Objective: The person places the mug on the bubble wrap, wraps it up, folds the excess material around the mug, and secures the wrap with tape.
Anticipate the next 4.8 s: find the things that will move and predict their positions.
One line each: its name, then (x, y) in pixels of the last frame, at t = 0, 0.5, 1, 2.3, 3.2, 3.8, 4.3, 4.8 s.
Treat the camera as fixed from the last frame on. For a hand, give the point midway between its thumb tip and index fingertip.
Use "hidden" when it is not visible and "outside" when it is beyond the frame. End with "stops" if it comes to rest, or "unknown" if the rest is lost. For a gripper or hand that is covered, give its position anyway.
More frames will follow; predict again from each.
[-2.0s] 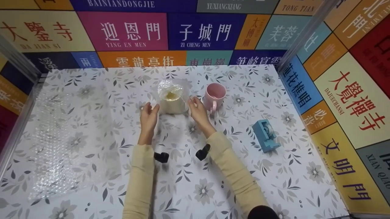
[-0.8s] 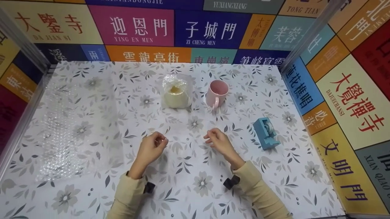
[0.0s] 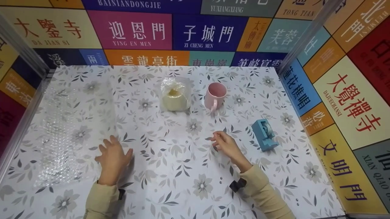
clear bubble wrap sheet: (78, 128) (79, 125) (86, 117) (148, 102) (165, 113) (180, 138) (186, 144) (188, 147)
left hand: (125, 141) (115, 149) (108, 148) (111, 146) (120, 150) (139, 162) (144, 171) (150, 174)
right hand: (217, 132) (218, 132) (214, 131) (199, 82) (219, 122) (228, 160) (231, 169) (231, 173)

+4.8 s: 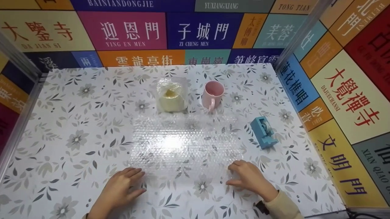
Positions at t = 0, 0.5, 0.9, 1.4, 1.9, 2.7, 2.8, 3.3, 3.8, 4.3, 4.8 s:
pink mug: (213, 95) (213, 95) (213, 95) (212, 95) (211, 95) (212, 94) (212, 93) (213, 94) (207, 107) (195, 126) (187, 136)
left hand: (149, 177) (134, 156) (131, 134) (132, 120) (134, 130) (138, 135) stops
right hand: (231, 172) (232, 134) (224, 109) (218, 103) (214, 102) (217, 102) (217, 101) (220, 105) (218, 121) (211, 136) (205, 144)

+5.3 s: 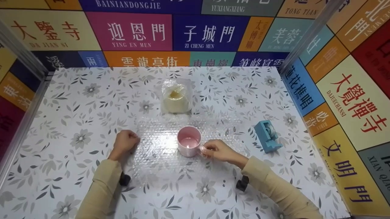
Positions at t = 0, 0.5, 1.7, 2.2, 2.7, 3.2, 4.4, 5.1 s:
clear bubble wrap sheet: (188, 150) (188, 150) (188, 150) (188, 151) (192, 148) (200, 148) (204, 146) (204, 145)
left hand: (141, 136) (140, 136) (141, 165) (145, 163) (153, 150) (174, 132) (192, 138) (186, 140)
right hand: (207, 150) (207, 151) (224, 135) (226, 135) (228, 135) (228, 134) (231, 126) (233, 124)

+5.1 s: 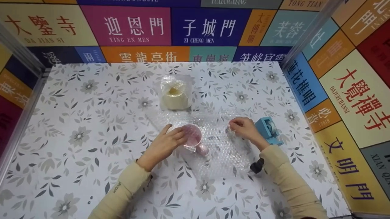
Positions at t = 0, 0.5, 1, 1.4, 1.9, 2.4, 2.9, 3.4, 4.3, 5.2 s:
clear bubble wrap sheet: (204, 143) (203, 142) (204, 141) (204, 141) (201, 141) (197, 141) (194, 142) stops
right hand: (233, 121) (239, 111) (236, 109) (237, 108) (226, 115) (212, 128) (206, 130) (200, 127) stops

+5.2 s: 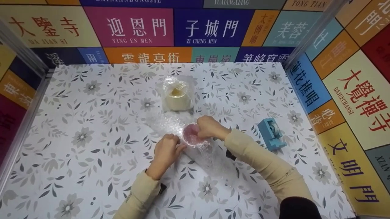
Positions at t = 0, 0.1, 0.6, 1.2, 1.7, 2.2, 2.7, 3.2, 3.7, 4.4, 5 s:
left hand: (186, 142) (186, 142) (185, 142) (165, 131) (162, 125) (166, 126) (176, 125) (180, 128) (179, 128) (182, 133) (185, 129)

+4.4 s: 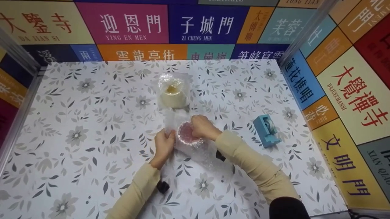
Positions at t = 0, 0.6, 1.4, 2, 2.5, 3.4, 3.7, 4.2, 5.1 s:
left hand: (178, 130) (181, 126) (182, 128) (178, 122) (175, 123) (175, 125) (175, 127) (176, 127) (179, 127)
right hand: (200, 128) (199, 127) (198, 126) (195, 127) (198, 126) (226, 158) (228, 147) (222, 136) (215, 134)

